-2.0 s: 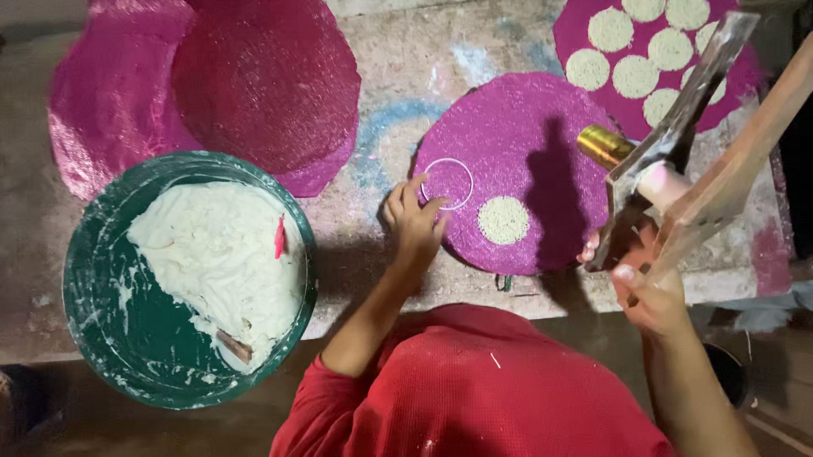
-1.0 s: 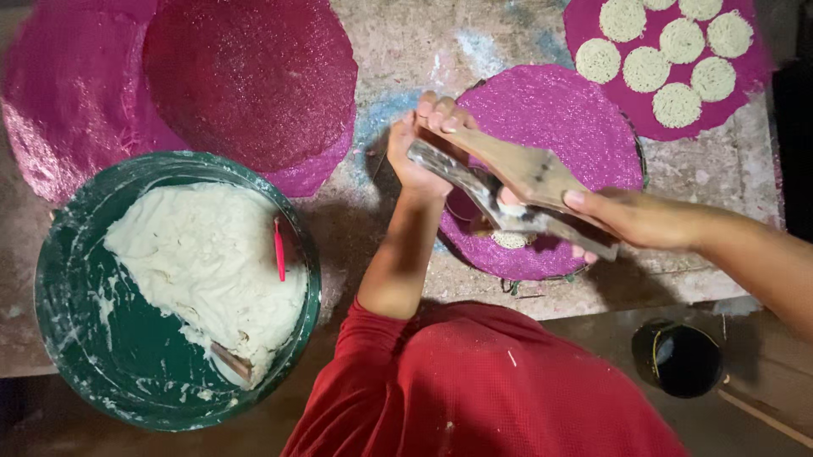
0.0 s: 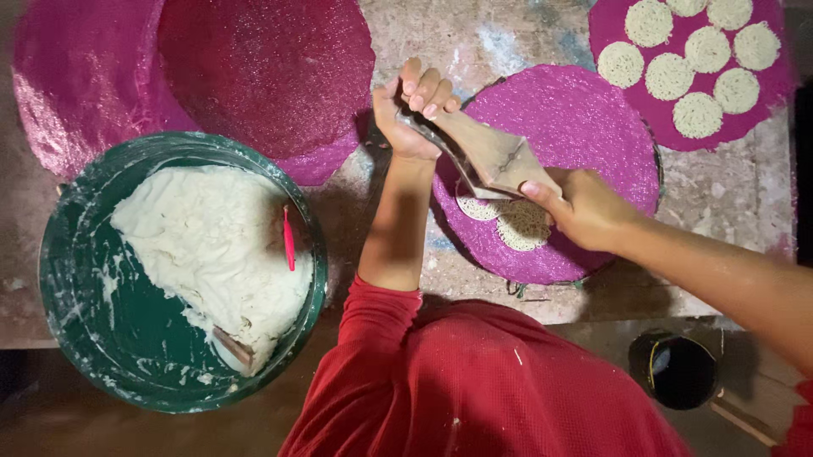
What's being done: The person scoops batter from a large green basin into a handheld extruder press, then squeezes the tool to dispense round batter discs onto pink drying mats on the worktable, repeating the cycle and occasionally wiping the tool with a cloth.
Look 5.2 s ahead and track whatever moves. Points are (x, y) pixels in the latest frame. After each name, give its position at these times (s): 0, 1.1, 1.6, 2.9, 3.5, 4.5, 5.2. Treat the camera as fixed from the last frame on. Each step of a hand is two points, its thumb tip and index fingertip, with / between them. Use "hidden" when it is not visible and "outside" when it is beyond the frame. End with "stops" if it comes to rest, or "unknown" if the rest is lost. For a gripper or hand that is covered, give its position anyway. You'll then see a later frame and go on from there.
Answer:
wooden extruder press with brass nozzle: (493, 160) (534, 161) (697, 204) (499, 120) (551, 113) outside (3, 387)
thin white ring mold: (480, 197) (480, 197) (484, 201) (492, 144) stops
left hand: (393, 79)/(405, 93) (467, 167)/(461, 119) (484, 236)/(491, 159) (385, 52)/(422, 76) (475, 67)/(512, 93) outside (67, 387)/(59, 371)
right hand: (528, 184)/(538, 202) (585, 220)/(565, 217) (714, 273)/(651, 243) (543, 119)/(558, 160) (608, 125)/(610, 162) outside (120, 366)/(120, 342)

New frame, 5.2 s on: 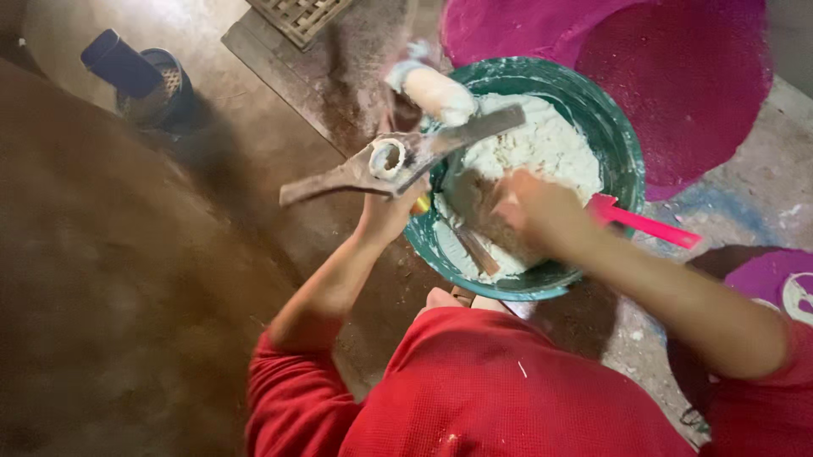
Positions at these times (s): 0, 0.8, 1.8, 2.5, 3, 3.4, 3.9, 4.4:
wooden extruder press with brass nozzle: (400, 146) (399, 158) (495, 207) (510, 196) (452, 147) (452, 136) (707, 275) outside
flat wooden batter spatula: (475, 249) (492, 192) (555, 221) (525, 220) (507, 220) (500, 198) (447, 230) (401, 258)
left hand: (428, 183)/(428, 167) (428, 167)/(385, 124) (498, 231)/(507, 191) (506, 241)/(515, 170) (466, 179)/(455, 135) (460, 159)/(425, 109) (593, 327)/(624, 298) outside
right hand: (495, 205)/(499, 190) (513, 218)/(492, 193) (576, 238)/(581, 235) (552, 248)/(549, 232) (529, 245)/(518, 206) (526, 231)/(517, 203) outside/(793, 182) outside

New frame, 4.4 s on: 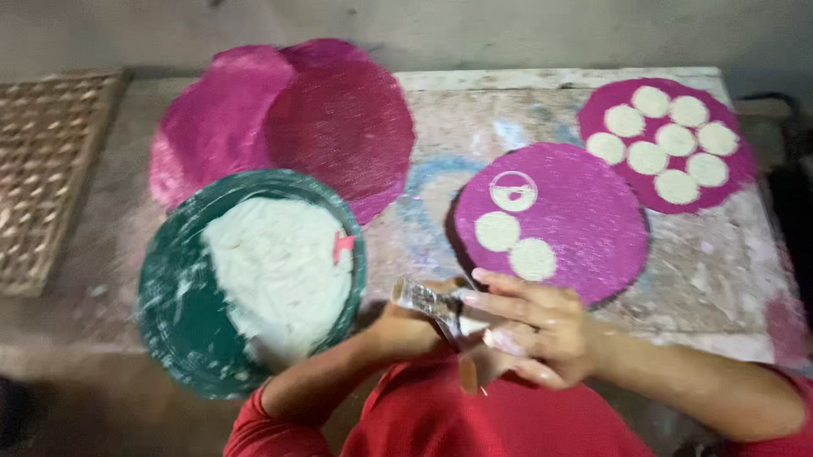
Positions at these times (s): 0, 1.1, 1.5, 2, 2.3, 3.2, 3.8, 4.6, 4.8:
wooden extruder press with brass nozzle: (464, 328) (636, 209) (562, 173) (549, 148) (533, 147) (535, 151) (661, 154) (717, 207) (725, 206)
thin white ring mold: (513, 192) (513, 192) (513, 192) (513, 192) (513, 192) (513, 192) (514, 200) (514, 209) (523, 183)
left hand: (469, 335)/(482, 312) (486, 203)/(479, 184) (491, 92)/(525, 89) (489, 93)/(496, 101) (474, 88)/(482, 98) (476, 95)/(486, 102) (511, 217)/(514, 165) (516, 229)/(524, 167) (521, 204)/(525, 139)
right hand: (504, 353)/(485, 324) (660, 258)/(620, 254) (621, 200)/(598, 240) (582, 171)/(587, 197) (561, 171)/(567, 193) (562, 177)/(569, 201) (669, 190)/(629, 195) (726, 255)/(690, 238) (739, 256)/(692, 240)

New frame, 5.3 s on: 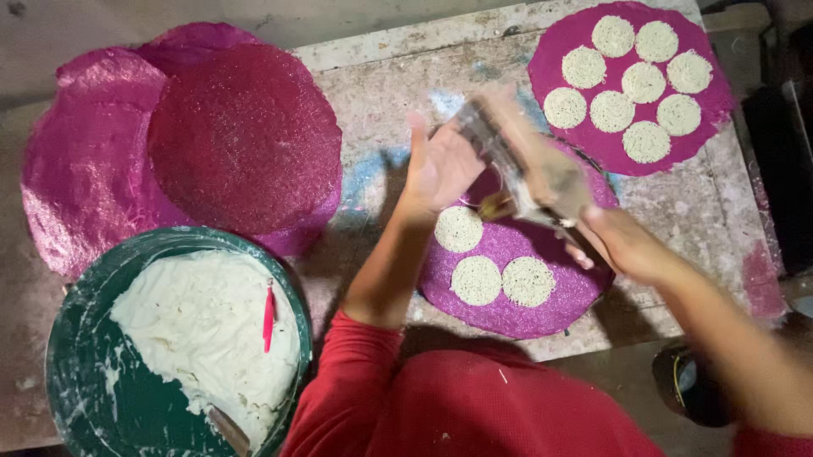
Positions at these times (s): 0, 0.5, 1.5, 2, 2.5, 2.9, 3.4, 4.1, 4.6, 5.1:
wooden extruder press with brass nozzle: (536, 180) (467, 157) (482, 146) (500, 159) (551, 135) (630, 172) (645, 225) outside (352, 332) outside
thin white ring mold: (478, 183) (478, 183) (478, 183) (478, 183) (478, 183) (476, 189) (490, 216) (526, 289) (526, 289) (535, 213)
left hand: (427, 124)/(488, 96) (357, 103)/(387, 118) (380, 98)/(409, 109) (407, 107)/(442, 110) (454, 155)/(461, 154) (481, 205)/(474, 134) (579, 278)/(615, 198) outside/(462, 456) (344, 413)/(366, 396) outside
right hand: (591, 207)/(573, 249) (504, 157)/(524, 190) (526, 143)/(551, 175) (558, 159)/(564, 197) (591, 154)/(573, 197) (663, 213)/(614, 233) (638, 293)/(641, 294) outside (458, 294)/(451, 302) (547, 196)/(551, 182)

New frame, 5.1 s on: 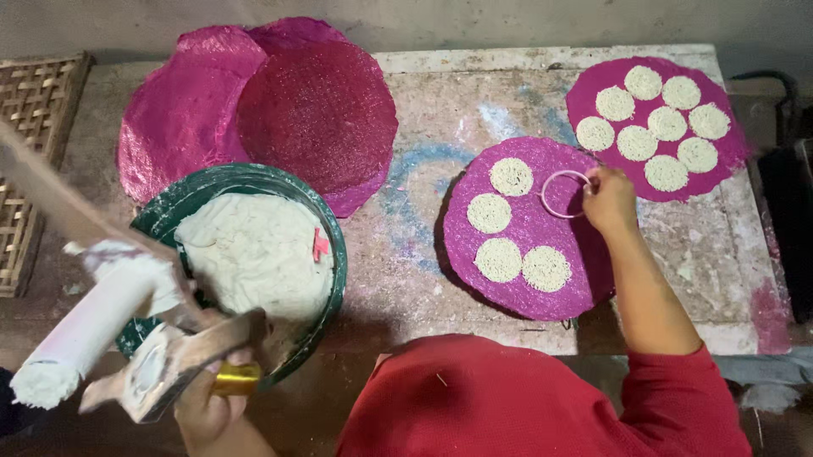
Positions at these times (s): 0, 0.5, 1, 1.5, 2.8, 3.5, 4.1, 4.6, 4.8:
wooden extruder press with brass nozzle: (140, 330) (118, 355) (108, 356) (173, 279) (55, 323) (101, 267) (114, 272) (150, 270) (154, 288)
flat wooden batter spatula: hidden hidden hidden hidden (176, 288) (212, 254) (206, 250) (179, 279) (167, 291)
round white batter disc: (511, 176) (522, 178) (542, 191) (399, 193) hidden hidden hidden hidden hidden
left hand: (215, 361)/(209, 317) (188, 371)/(179, 346) (174, 371)/(171, 345) (203, 283)/(175, 268) (92, 304)/(69, 307) (126, 274)/(79, 259) (156, 278)/(104, 263) (169, 279)/(101, 252) (168, 294)/(119, 256)
right hand: (578, 182)/(583, 171) (515, 187)/(515, 173) (544, 193)/(537, 179) (391, 208)/(370, 176) (211, 277)/(215, 276) (218, 261)/(207, 249) (211, 256)/(207, 250) (204, 279)/(214, 265) (183, 312)/(174, 298)

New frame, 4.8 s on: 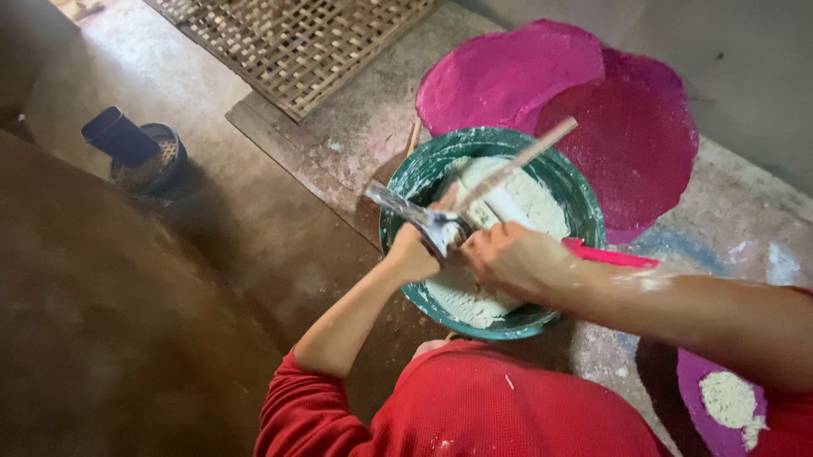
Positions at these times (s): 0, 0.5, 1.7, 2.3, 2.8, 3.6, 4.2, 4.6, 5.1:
wooden extruder press with brass nozzle: (452, 218) (417, 175) (353, 162) (761, 385) outside outside outside outside outside
thin white ring mold: outside outside outside outside outside outside (802, 386) (724, 379) hidden
round purple drying mat on tray: (737, 387) (737, 387) (737, 387) (737, 387) (737, 387) outside (800, 438) stops
flat wooden batter spatula: (467, 231) (459, 226) (464, 242) (463, 281) (462, 314) stops
left hand: (454, 231)/(456, 176) (431, 197)/(428, 178) (375, 184)/(371, 169) (662, 390)/(666, 350) outside (754, 329)/(770, 327) (778, 363)/(773, 339) (692, 357)/(699, 343) (785, 297)/outside
right hand: (482, 262)/(483, 245) (484, 251)/(474, 225) (503, 263)/(488, 247) outside outside outside outside outside outside

